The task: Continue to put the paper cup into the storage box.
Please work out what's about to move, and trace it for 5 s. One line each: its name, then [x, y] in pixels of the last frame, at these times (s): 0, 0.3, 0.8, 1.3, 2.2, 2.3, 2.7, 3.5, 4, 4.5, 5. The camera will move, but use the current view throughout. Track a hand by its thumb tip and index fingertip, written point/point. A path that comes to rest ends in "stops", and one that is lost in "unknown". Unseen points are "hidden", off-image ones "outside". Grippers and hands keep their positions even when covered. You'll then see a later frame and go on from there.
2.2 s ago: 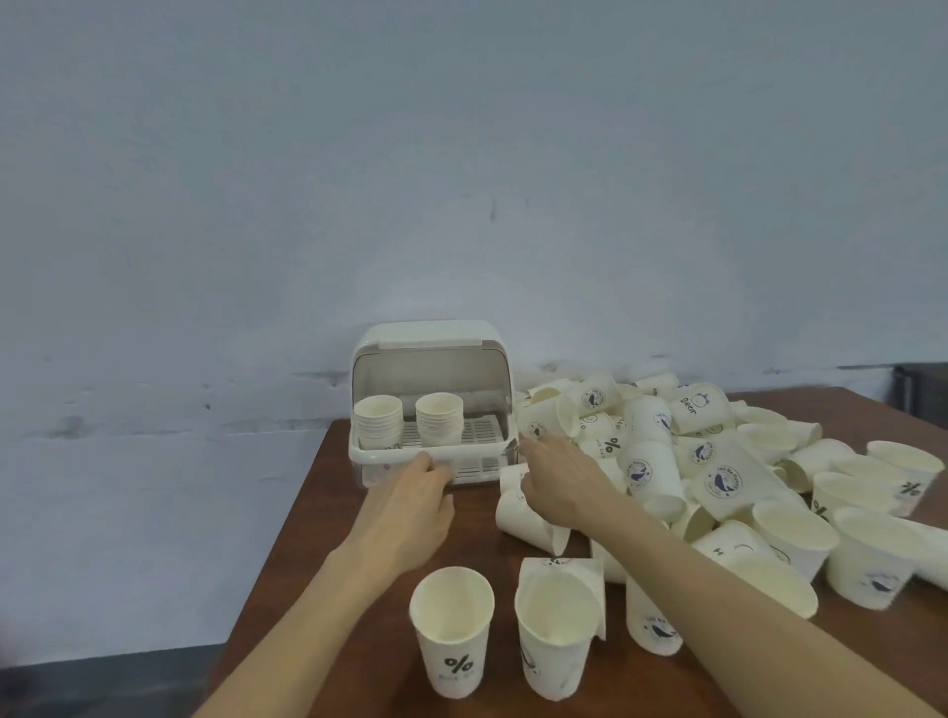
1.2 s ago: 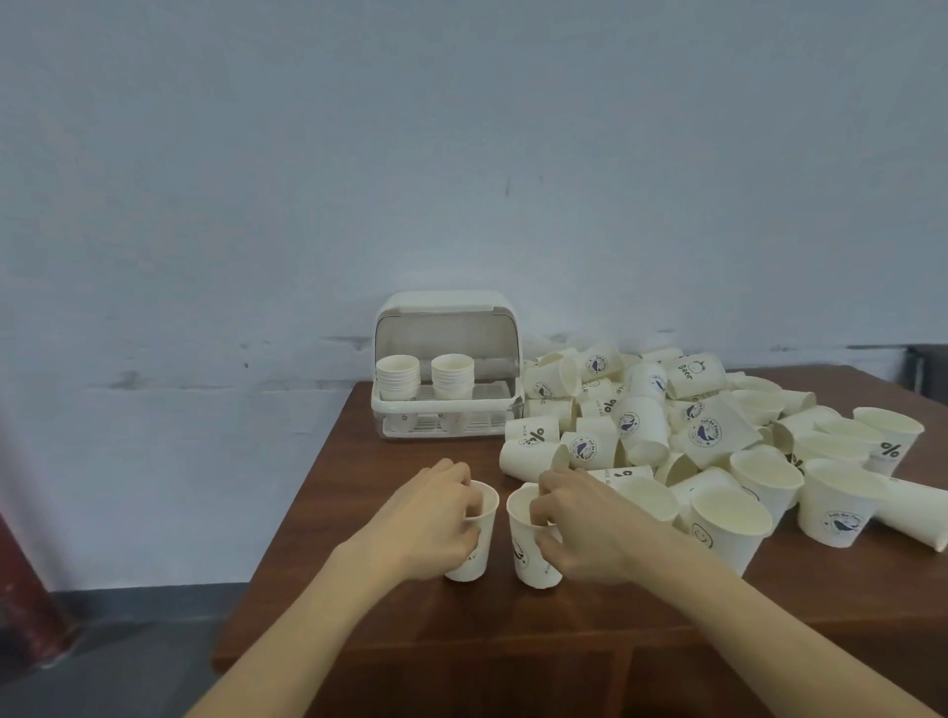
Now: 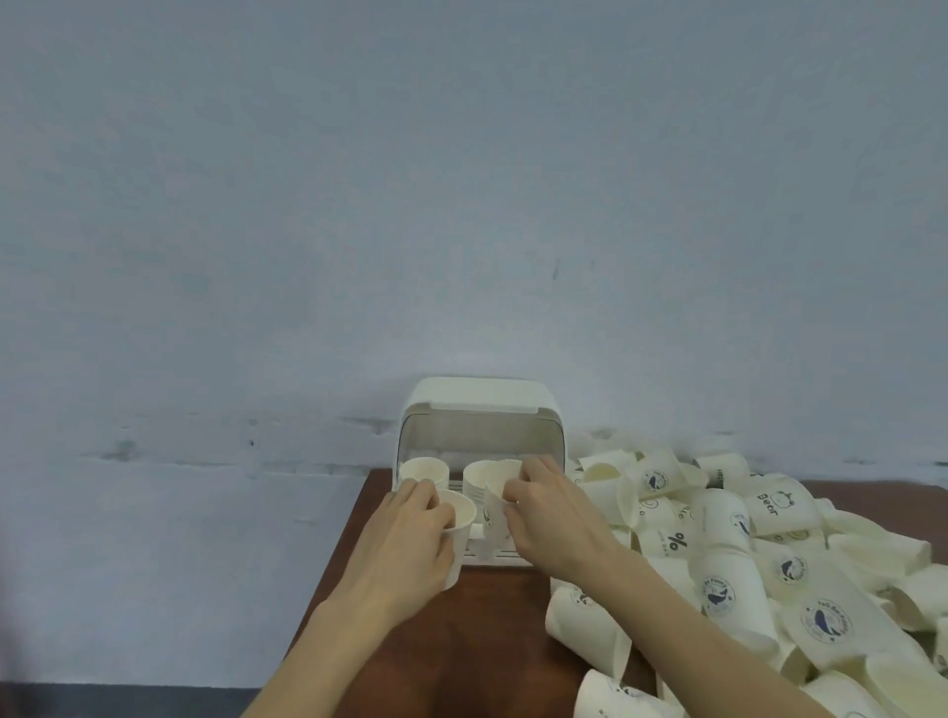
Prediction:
paper cup with % print: [455, 533] [453, 481] [442, 456] [434, 428] [429, 456] [430, 460] [432, 470] [425, 474] stops
paper cup with blue whale logo: [501, 500] [498, 438] [492, 464] [484, 475] stops
paper cup with blue whale logo: [610, 500] [610, 500] [610, 500] [610, 500] [610, 500] [610, 500] [610, 500] [610, 500] [610, 500] [617, 498] [610, 472]
paper cup with blue whale logo: [733, 600] [733, 600] [733, 600] [733, 600] [733, 600] [733, 600] [733, 600] [733, 600] [735, 604] [737, 608] [666, 525]
left hand: [452, 525]/[449, 532] [446, 476]/[447, 480] [433, 450]/[434, 451] [427, 426]/[425, 432] [422, 457]/[423, 464] [419, 465]/[421, 471] [415, 485]/[420, 490] [522, 491]/[528, 466] [613, 526]/[629, 501] [608, 513]/[616, 506] [594, 476]/[600, 469]
right hand: [510, 498]/[513, 505] [509, 435]/[512, 444] [519, 465]/[514, 469] [510, 477]/[507, 478] [528, 500]/[520, 484] [528, 502]/[519, 481] [526, 513]/[515, 469] [560, 519]/[547, 488] [715, 533]/[711, 539] [723, 545]/[728, 550] [692, 512]/[686, 521]

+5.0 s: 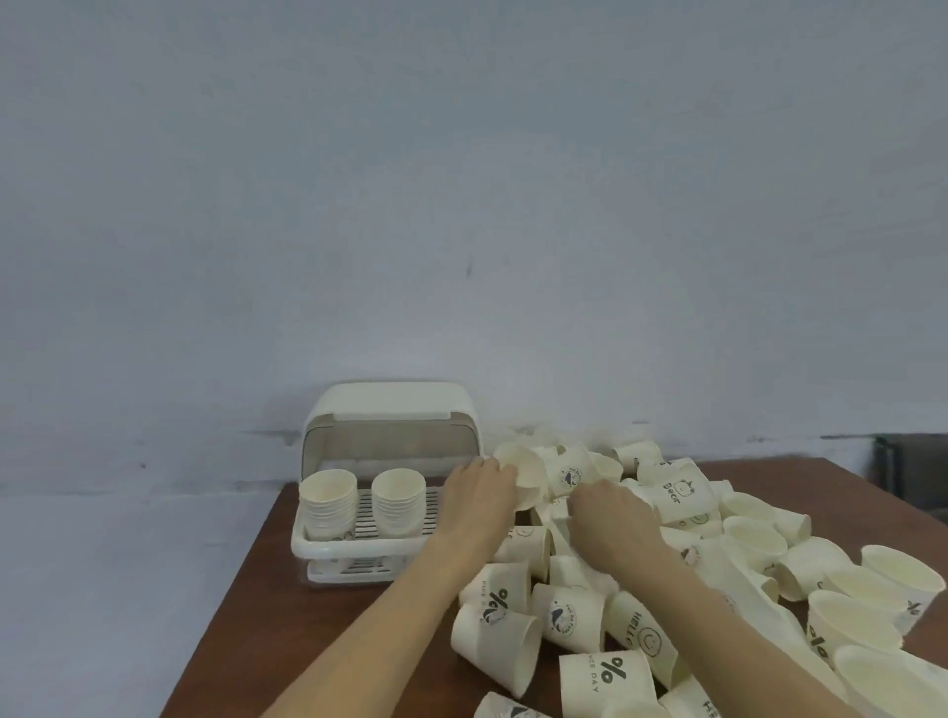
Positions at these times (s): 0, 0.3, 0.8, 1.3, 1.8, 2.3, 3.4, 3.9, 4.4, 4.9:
paper cup with blue whale logo: [518, 475] [433, 443] [321, 448] [330, 498] stops
paper cup with blue whale logo: [569, 527] [507, 490] [434, 464] [403, 451] [393, 475] [396, 487] stops
paper cup with blue whale logo: [508, 708] hidden hidden hidden hidden hidden outside outside [509, 683] [366, 609]
paper cup with blue whale logo: outside outside outside outside outside outside outside [620, 682] [546, 708] [445, 538]
left hand: [499, 483]/[506, 475] [418, 438]/[421, 437] [301, 481]/[303, 478] [298, 522]/[310, 494] [325, 535]/[312, 475] [380, 547]/[382, 508] outside outside [495, 712]/[490, 706] [361, 617]/[356, 614]
right hand: [591, 514]/[585, 523] [525, 498]/[525, 514] [446, 465]/[450, 479] [417, 454]/[425, 469] [420, 487]/[413, 489] [427, 517]/[410, 476] [584, 678]/[560, 627] outside outside/[556, 695] [468, 615]/[453, 616]

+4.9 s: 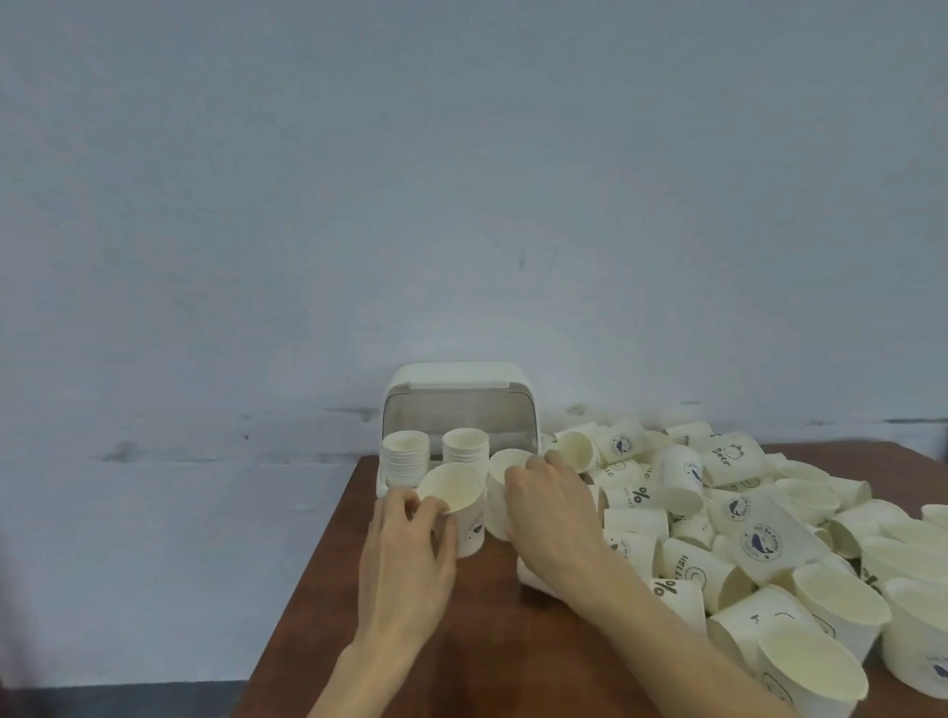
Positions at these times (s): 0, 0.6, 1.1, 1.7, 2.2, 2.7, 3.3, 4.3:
paper cup with blue whale logo: [455, 508] [401, 449] [401, 447] [397, 411] [408, 407] [407, 439] stops
paper cup with blue whale logo: [508, 491] [465, 410] [463, 430] [463, 440] stops
HELLO smiley paper cup: [807, 674] hidden hidden hidden hidden hidden hidden [826, 698]
left hand: [450, 518]/[445, 517] [391, 453]/[391, 455] [388, 446]/[388, 447] [387, 413]/[382, 418] [397, 409]/[392, 415] [398, 463]/[396, 433] [533, 513]/[537, 489] [782, 669]/[787, 659]
right hand: [537, 521]/[525, 518] [485, 414]/[480, 416] [495, 425]/[483, 426] [484, 464]/[477, 448] [485, 471]/[475, 441] [485, 474]/[476, 436] [564, 485]/[559, 473] [891, 597]/[842, 561]

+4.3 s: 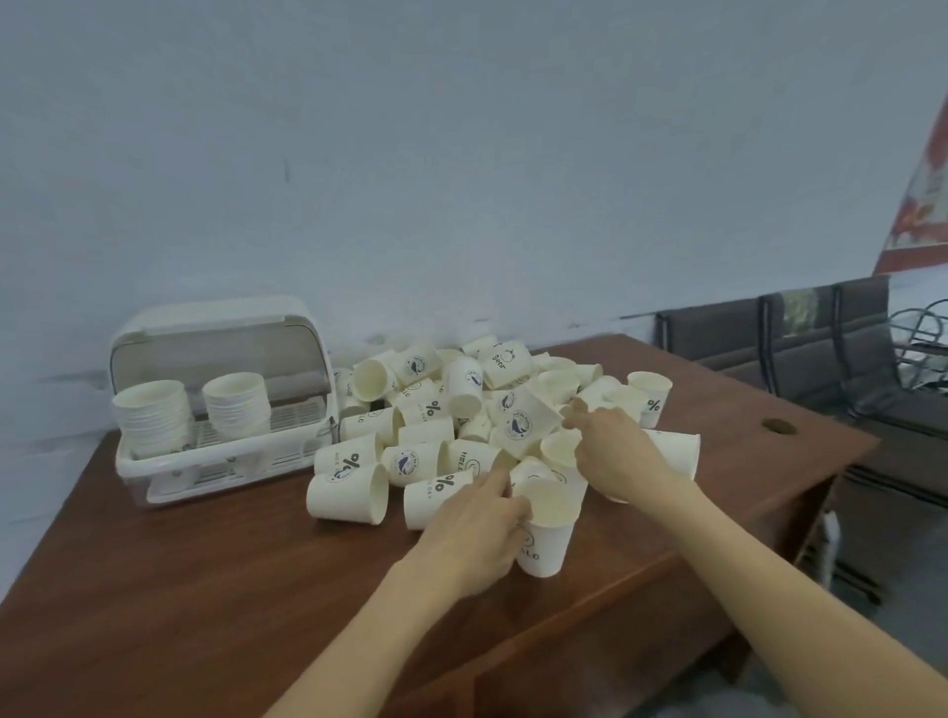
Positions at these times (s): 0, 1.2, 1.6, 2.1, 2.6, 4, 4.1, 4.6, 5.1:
HELLO smiley paper cup: [545, 529] [499, 469] [501, 473] [481, 468] [481, 468] [291, 417] [263, 420] [123, 418] [98, 351]
HELLO smiley paper cup: [564, 457] [586, 499] [571, 506] [570, 495] [578, 490] stops
HELLO smiley paper cup: [532, 477] [532, 477] [532, 477] [532, 477] [532, 477] [389, 397] [353, 395] [206, 342] [221, 389]
left hand: [524, 518]/[530, 509] [483, 467]/[478, 465] [485, 470]/[479, 468] [469, 469]/[462, 468] [467, 468]/[461, 466] [275, 411]/[271, 411] [246, 417]/[243, 416] [99, 420]/[99, 423] [74, 352]/[71, 356]
right hand: [594, 442]/[569, 425] [609, 470]/[608, 468] [598, 491]/[599, 495] [573, 520]/[577, 477] [538, 531]/[543, 512] [412, 411]/[415, 411] [376, 403]/[381, 404] [244, 339]/[237, 335] [248, 386]/[241, 391]

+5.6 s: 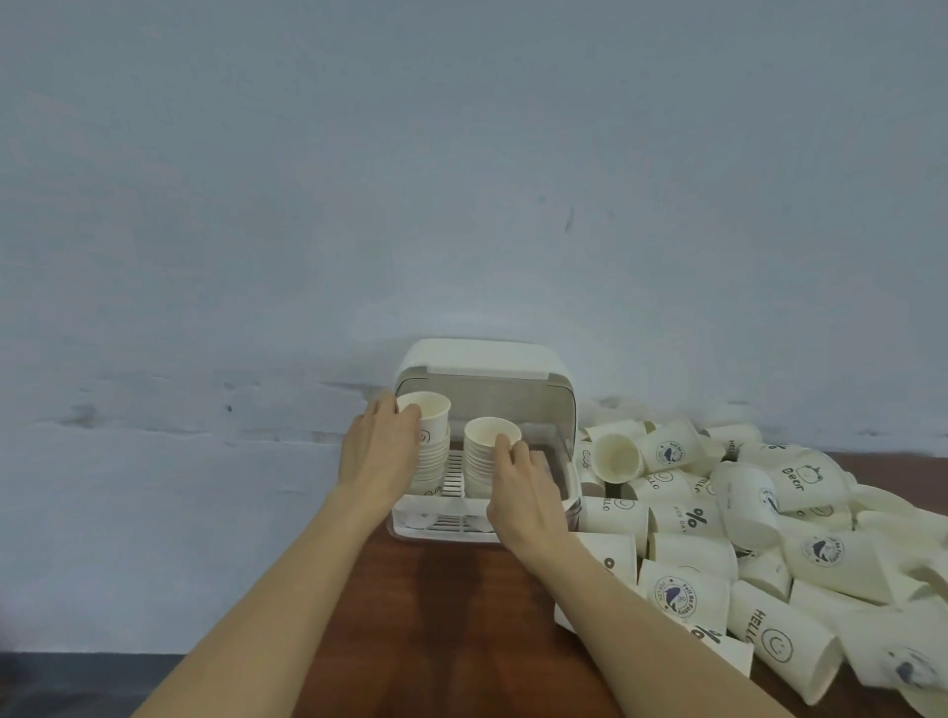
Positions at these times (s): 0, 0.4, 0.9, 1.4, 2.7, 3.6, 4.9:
white paper cup: [595, 612] [595, 612] [595, 612] [595, 612] [551, 570] [490, 575] [436, 446]
paper cup with % print: [717, 651] [717, 651] [717, 651] [717, 651] [694, 660] [599, 597] [485, 397]
left hand: [408, 421]/[405, 420] [421, 436]/[420, 440] [436, 455]/[428, 427] [573, 575]/[589, 535] [528, 607]/[550, 568] [476, 580]/[478, 564] [421, 441]/[413, 449]
right hand: [512, 487]/[506, 434] [507, 500]/[506, 439] [513, 502]/[520, 432] [636, 573]/[630, 521] [739, 672]/[725, 659] [619, 643]/[622, 632] [518, 395]/[501, 392]

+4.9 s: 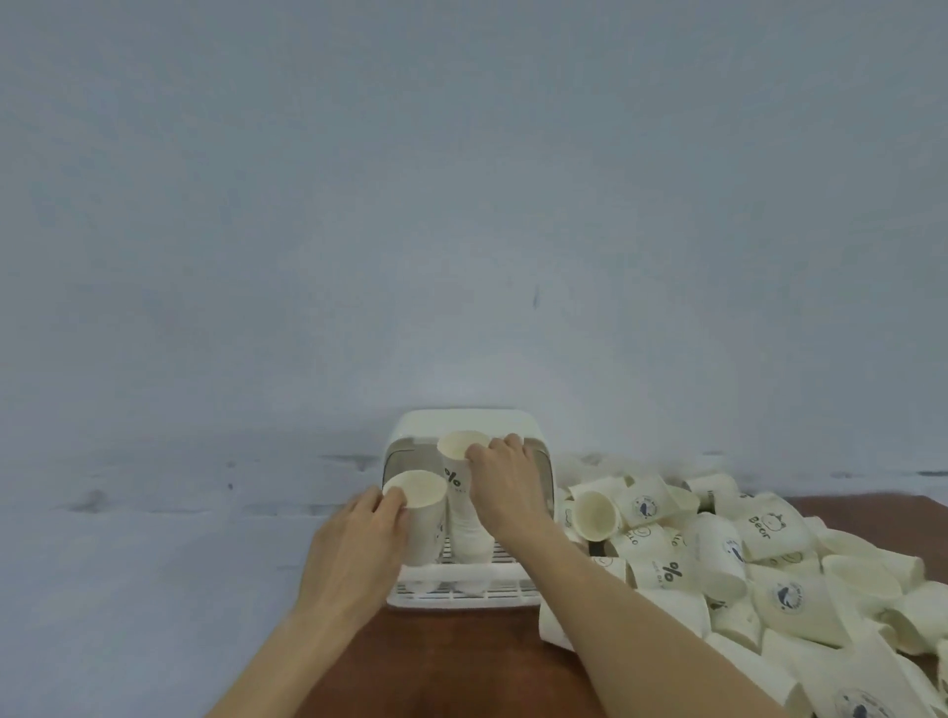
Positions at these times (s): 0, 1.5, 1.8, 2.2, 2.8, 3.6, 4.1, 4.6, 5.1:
white paper cup: [418, 515] [421, 460] [418, 473] [417, 488] [420, 497] [420, 497] [420, 497] [420, 497] hidden
paper cup with % print: [462, 466] [466, 497] [468, 501] [471, 500] stops
paper cup with % print: [595, 623] [595, 623] [595, 623] [595, 623] [595, 623] [595, 623] [601, 600] [545, 557] [434, 442]
paper cup with blue whale logo: [657, 654] [657, 654] [657, 654] [657, 654] [657, 654] [657, 654] [649, 647] [604, 633] [568, 568]
left hand: [403, 512]/[397, 519] [407, 453]/[404, 457] [403, 485]/[406, 486] [389, 506]/[403, 497] [455, 538]/[461, 490] [582, 633]/[629, 587] [562, 605]/[582, 582] [527, 548]/[528, 541] [417, 445]/[414, 446]
right hand: [491, 463]/[477, 461] [504, 510]/[494, 516] [502, 515]/[488, 516] [501, 516]/[487, 507] [538, 557]/[521, 526] [683, 632]/[683, 617] [688, 638]/[697, 656] [626, 616]/[627, 632] [584, 554]/[582, 564]

